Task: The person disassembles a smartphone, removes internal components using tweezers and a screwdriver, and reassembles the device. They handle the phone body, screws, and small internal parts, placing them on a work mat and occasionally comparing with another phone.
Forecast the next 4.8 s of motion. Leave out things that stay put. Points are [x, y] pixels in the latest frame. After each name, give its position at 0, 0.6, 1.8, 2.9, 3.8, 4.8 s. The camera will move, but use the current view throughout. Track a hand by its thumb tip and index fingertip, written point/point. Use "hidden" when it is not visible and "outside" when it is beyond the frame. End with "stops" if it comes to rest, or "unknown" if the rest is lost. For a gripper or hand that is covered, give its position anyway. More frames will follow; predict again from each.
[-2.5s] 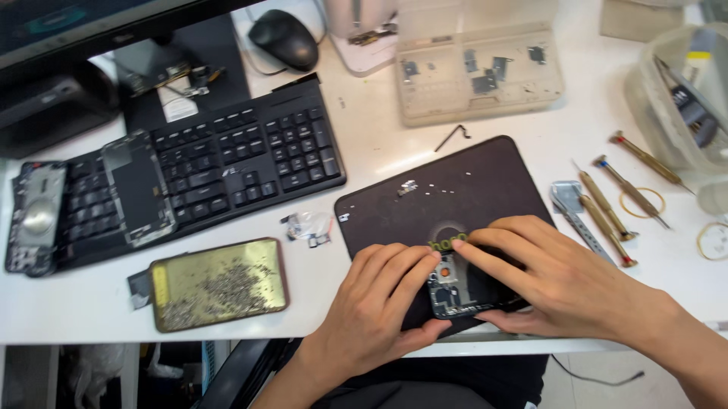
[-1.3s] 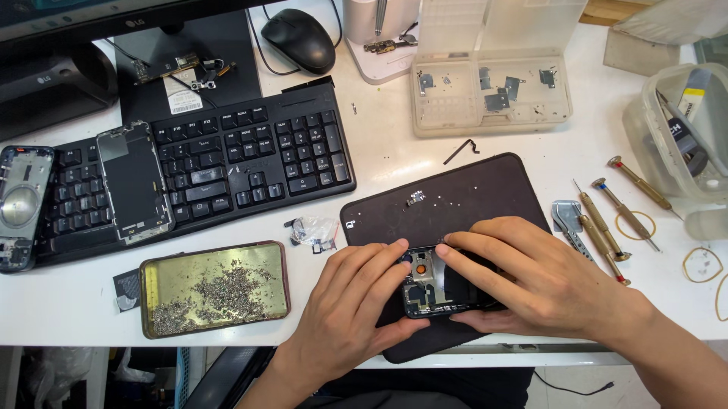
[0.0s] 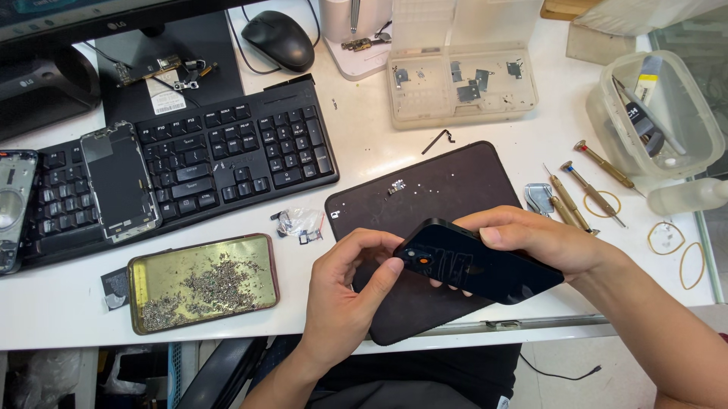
dark blue phone housing with black charging coil: [478, 264] [487, 280] [460, 277] [467, 275] [460, 276] [455, 275]
left hand: [398, 263]/[403, 248] [403, 280]/[412, 275] [404, 310]/[405, 266] [408, 304]/[407, 261] [402, 310]/[405, 263] [392, 315]/[409, 275]
right hand: [489, 234]/[434, 253] [492, 256]/[435, 266] [458, 314]/[441, 252] [437, 332]/[422, 269] [443, 323]/[413, 268] [450, 322]/[427, 263]

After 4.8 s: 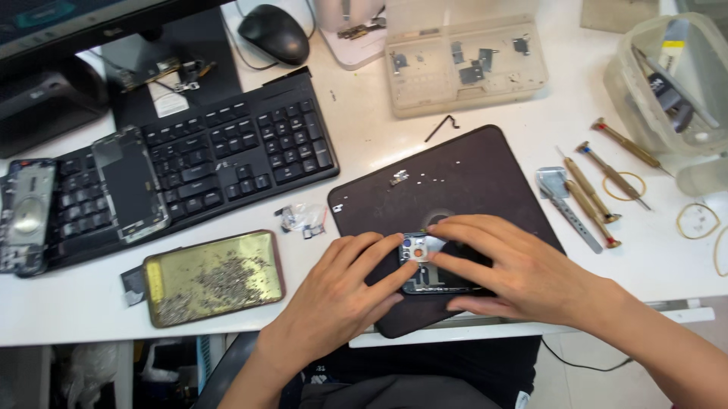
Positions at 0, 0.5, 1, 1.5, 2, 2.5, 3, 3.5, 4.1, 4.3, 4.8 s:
dark blue phone housing with black charging coil: [458, 262] [450, 259] [269, 138] [257, 127] [277, 146] stops
phone housing with silver interior and round disc: [26, 216] [26, 216] [49, 213] [63, 193] [282, 240] [431, 272] [462, 265] [465, 267] [464, 274] [476, 268] [479, 271]
curved metal tweezers: [573, 220] [573, 220] [573, 220] [573, 220] [573, 220] [573, 220] [573, 220] [573, 220] [593, 231] [593, 228] [569, 267]
left hand: [395, 304]/[411, 264] [298, 345]/[288, 305] [19, 269]/outside [44, 234]/outside [249, 326]/[130, 264] [412, 324]/[393, 237] [423, 308]/[411, 226] [418, 310]/[407, 233] [425, 307]/[421, 237] [424, 306]/[422, 238] [424, 305]/[422, 243]
right hand: [454, 309]/[428, 251] [454, 296]/[430, 227] [262, 187]/[256, 111] [240, 172]/[248, 116] [327, 312]/[266, 232] [453, 317]/[434, 248] [477, 305]/[471, 230] [539, 260]/[547, 209] [574, 237]/[582, 210] [571, 220]/[576, 199] [565, 278]/[557, 251]

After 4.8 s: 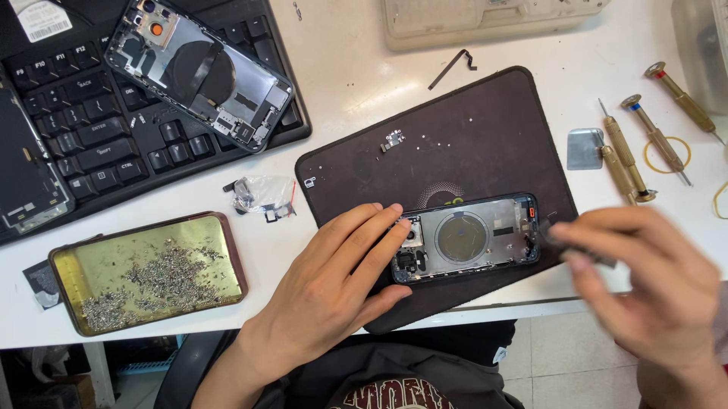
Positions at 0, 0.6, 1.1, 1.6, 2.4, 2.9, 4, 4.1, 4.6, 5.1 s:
curved metal tweezers: [580, 248] [471, 278] [471, 281] [471, 281] [440, 284] [490, 273] [463, 283] [462, 282] [459, 284] [473, 267]
left hand: [402, 295]/[401, 223] [403, 296]/[401, 226] [401, 299]/[398, 226] [401, 300]/[396, 228] [398, 302]/[394, 230] [390, 299]/[416, 261] [398, 301]/[409, 269] [398, 301]/[409, 268] [400, 303]/[405, 252] [400, 304]/[406, 234]
right hand: [568, 254]/[565, 225] [469, 296]/[455, 264] [480, 302]/[457, 268] [468, 297]/[453, 263] [442, 286]/[427, 261] [474, 281]/[471, 253] [441, 274]/[436, 252] [443, 276]/[436, 254] [436, 279]/[432, 256] [466, 285]/[456, 242]

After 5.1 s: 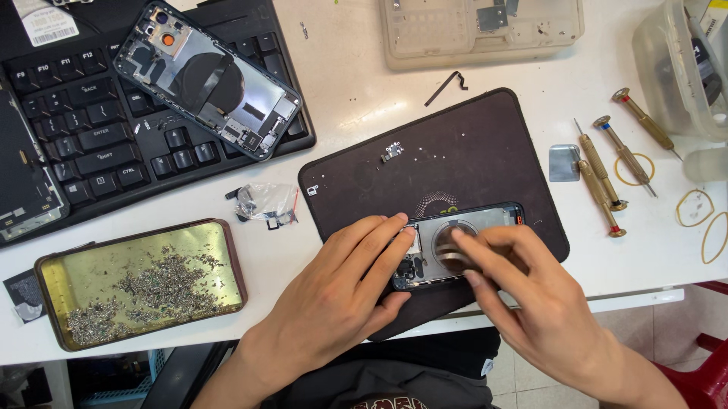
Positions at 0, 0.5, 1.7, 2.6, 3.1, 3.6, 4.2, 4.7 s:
dark blue phone housing with black charging coil: [207, 81] [207, 81] [207, 81] [207, 81] [157, 63] [208, 79] [430, 238] [439, 255]
phone housing with silver interior and round disc: [457, 245] [455, 258] [519, 230] [328, 332] outside outside stops
curved metal tweezers: [472, 261] [601, 238] [587, 226] [469, 172] hidden hidden [447, 284] [420, 126]
small silver phone component: [391, 151] [391, 151] [391, 151] [391, 151] [391, 151] [391, 151] [391, 151] [379, 134]
left hand: [401, 299]/[407, 231] [399, 320]/[386, 236] [446, 313]/[425, 220] [314, 334]/[334, 219] outside outside [234, 287]/[188, 238] [406, 269]/[400, 231]
right hand: [464, 281]/[454, 239] [577, 231]/[587, 203] [567, 222]/[578, 198] [439, 189]/[445, 142] [155, 156]/[168, 11] [232, 163]/[268, 85] [412, 298]/[480, 230] [400, 139]/[390, 119]

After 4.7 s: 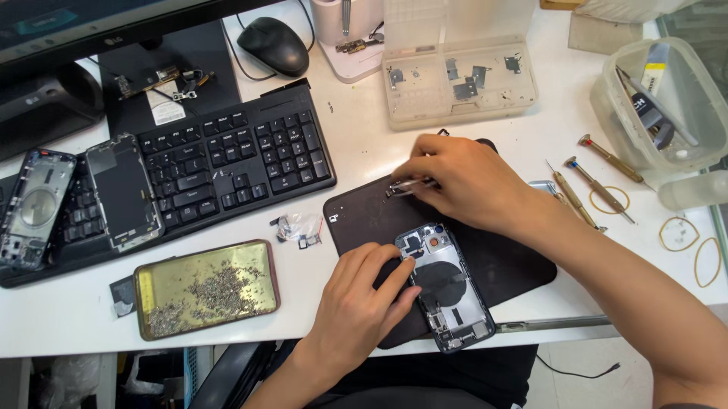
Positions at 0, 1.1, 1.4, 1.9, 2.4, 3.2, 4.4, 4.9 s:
curved metal tweezers: [423, 183] [440, 231] [429, 249] [434, 252] [433, 268] [473, 292] [427, 254] [425, 252]
small silver phone component: [394, 189] [409, 255] [403, 263] [405, 264] [404, 263] [418, 290] [408, 267] [409, 263]
left hand: [414, 294]/[408, 261] [405, 294]/[401, 265] [405, 294]/[398, 265] [407, 301]/[402, 270] [408, 298]/[401, 269] [406, 278]/[405, 271] [409, 291]/[401, 264] [406, 291]/[400, 265]
right hand: [409, 192]/[401, 178] [411, 242]/[413, 239] [406, 253]/[407, 246] [407, 253]/[408, 244] [405, 253]/[402, 240] [435, 291]/[431, 283] [409, 258]/[409, 242] [408, 254]/[413, 243]

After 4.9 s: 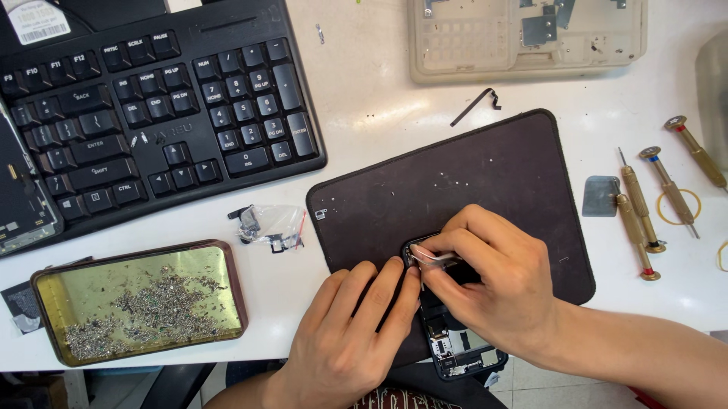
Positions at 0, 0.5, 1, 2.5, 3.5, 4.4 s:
curved metal tweezers: [442, 259] [438, 259] [448, 279] [454, 299] [447, 291] [529, 283]
left hand: [414, 307]/[409, 273] [413, 301]/[407, 265] [398, 300]/[408, 262] [400, 300]/[407, 259] [401, 301]/[408, 264] [389, 301]/[411, 255]
right hand: [419, 257]/[428, 246] [421, 261]/[427, 249] [438, 281]/[422, 250] [453, 295]/[431, 254] [449, 286]/[420, 250] [501, 271]/[483, 246]

